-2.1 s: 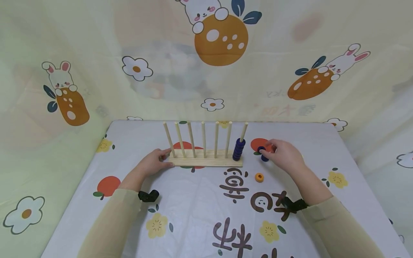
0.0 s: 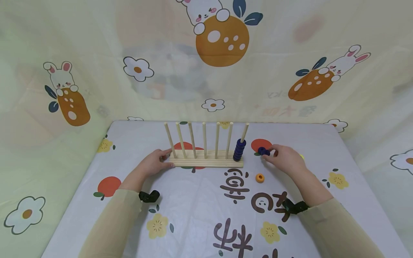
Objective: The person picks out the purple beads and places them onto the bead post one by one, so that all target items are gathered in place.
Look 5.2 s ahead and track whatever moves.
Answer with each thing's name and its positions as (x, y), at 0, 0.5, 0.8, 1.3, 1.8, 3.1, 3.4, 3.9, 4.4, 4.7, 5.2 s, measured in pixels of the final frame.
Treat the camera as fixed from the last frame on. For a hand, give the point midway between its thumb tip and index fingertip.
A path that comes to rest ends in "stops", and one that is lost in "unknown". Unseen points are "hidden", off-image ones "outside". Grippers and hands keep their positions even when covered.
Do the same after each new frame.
purple bead: (267, 153) (265, 151) (264, 149) (261, 143) (260, 138) (253, 122) (252, 123) (247, 123) (246, 123) stops
right hand: (270, 154) (269, 153) (269, 151) (267, 145) (266, 139) (259, 125) (257, 124) (254, 124) stops

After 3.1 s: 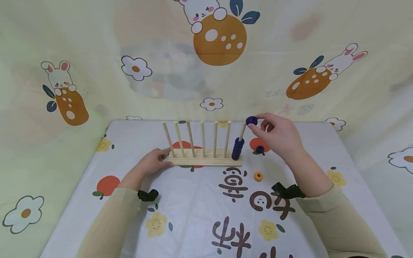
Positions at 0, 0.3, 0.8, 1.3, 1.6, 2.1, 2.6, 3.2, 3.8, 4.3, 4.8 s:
purple bead: (252, 121) (250, 122) (246, 121) (244, 122) (244, 123) (245, 125) (241, 132) (241, 138) stops
right hand: (257, 123) (255, 123) (252, 123) (249, 123) (249, 123) (250, 125) (251, 125) (252, 129) (259, 137) (263, 142) (265, 145)

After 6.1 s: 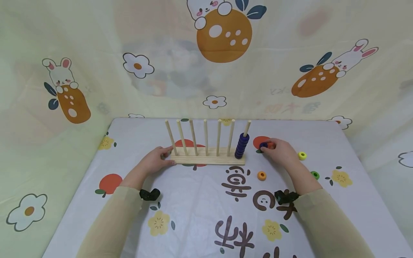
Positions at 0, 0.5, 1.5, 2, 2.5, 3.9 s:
purple bead: (263, 145) (263, 144) (260, 137) (260, 131) (261, 124) (252, 120)
right hand: (269, 145) (269, 144) (265, 137) (265, 132) (266, 125) (258, 120)

